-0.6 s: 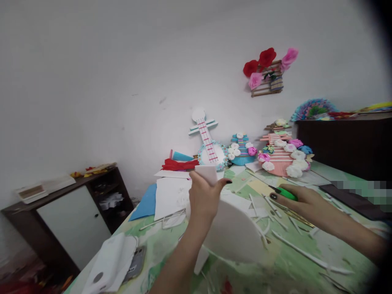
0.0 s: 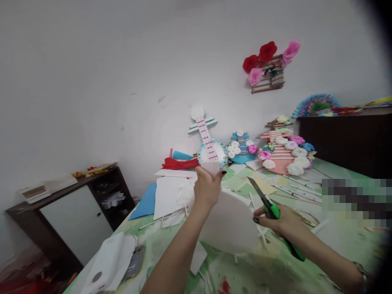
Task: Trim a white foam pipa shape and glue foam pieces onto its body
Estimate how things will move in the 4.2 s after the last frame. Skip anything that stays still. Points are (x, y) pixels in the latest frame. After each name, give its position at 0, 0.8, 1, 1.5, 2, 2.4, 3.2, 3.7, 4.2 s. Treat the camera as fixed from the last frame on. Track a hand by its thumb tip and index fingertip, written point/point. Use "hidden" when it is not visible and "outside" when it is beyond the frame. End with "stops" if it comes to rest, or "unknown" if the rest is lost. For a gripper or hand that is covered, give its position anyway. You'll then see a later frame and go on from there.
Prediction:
white foam pipa shape: (228, 220) (234, 191) (235, 192) (242, 188) (240, 191) (242, 189) (247, 195) (246, 199) (246, 199)
green utility knife: (277, 219) (275, 201) (275, 202) (282, 200) (280, 200) (282, 201) (286, 210) (299, 203) (301, 201)
bunch of thin foam trimmings: (262, 233) (262, 233) (262, 233) (262, 233) (262, 233) (262, 233) (260, 222) (236, 221) (218, 217)
left hand: (221, 169)/(209, 171) (219, 197)/(217, 192) (218, 198)/(216, 193) (221, 208)/(221, 207) (218, 204)/(217, 204) (214, 201)/(212, 202) (266, 265)/(272, 239) (225, 225)/(226, 228) (226, 222)/(229, 207)
right hand: (255, 219)/(255, 218) (261, 192)/(261, 192) (260, 196)/(262, 195) (268, 194)/(271, 195) (267, 195)/(269, 195) (268, 194)/(271, 194) (271, 202)/(275, 202) (290, 200)/(292, 190) (305, 204)/(301, 197)

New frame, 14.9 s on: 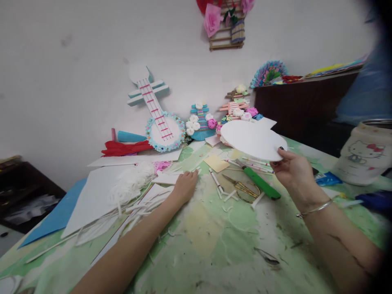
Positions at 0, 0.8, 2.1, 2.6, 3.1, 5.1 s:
white foam pipa shape: (253, 140) (251, 143) (270, 135) (268, 135) (269, 133) hidden
left hand: (192, 180)/(197, 170) (226, 195)/(226, 195) (220, 156)/(217, 155) (220, 153)/(222, 154) (261, 202)/(255, 194) (186, 213)/(187, 196)
right hand: (277, 152)/(282, 147) (275, 152)/(281, 149) (291, 151)/(297, 145) stops

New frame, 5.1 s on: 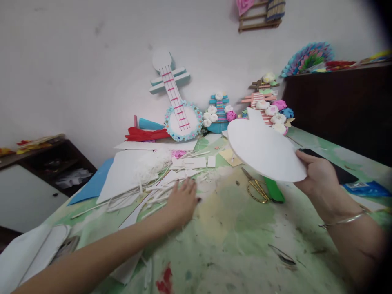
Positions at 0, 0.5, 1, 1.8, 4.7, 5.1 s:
white foam pipa shape: hidden (236, 186) (236, 237) hidden (220, 225) (220, 225)
bunch of thin foam trimmings: (164, 189) (161, 190) (154, 184) (160, 188) stops
fluffy white string bundle: (152, 166) (152, 166) (152, 166) (152, 166) (126, 161) (125, 159)
left hand: (200, 201)/(201, 185) (202, 245)/(215, 224) (182, 206)/(187, 189) (207, 180)/(205, 179) (133, 149)/(128, 147) (171, 158)/(169, 156)

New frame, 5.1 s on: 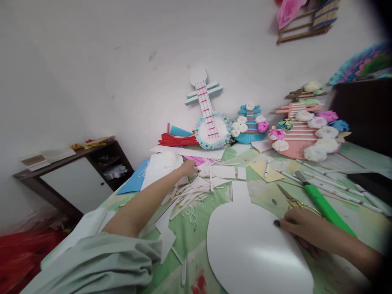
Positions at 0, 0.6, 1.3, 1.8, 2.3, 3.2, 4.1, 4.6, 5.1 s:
white string strands: hidden hidden hidden (205, 158) (188, 122) (235, 40) (237, 108) (185, 129) (167, 157)
left hand: (200, 165)/(198, 163) (195, 154)/(196, 153) (201, 165)/(211, 161) (203, 151)/(206, 151) (186, 99)/(184, 99) outside (232, 77)/(232, 78) (164, 86)/(166, 89) (168, 154)/(167, 150)
right hand: (276, 223)/(292, 235) (276, 223)/(294, 236) (276, 224)/(293, 235) (278, 224)/(296, 238) (278, 224)/(294, 236) (273, 206)/(278, 211) (288, 192)/(279, 196) (295, 188)/(289, 193) (273, 207)/(270, 213)

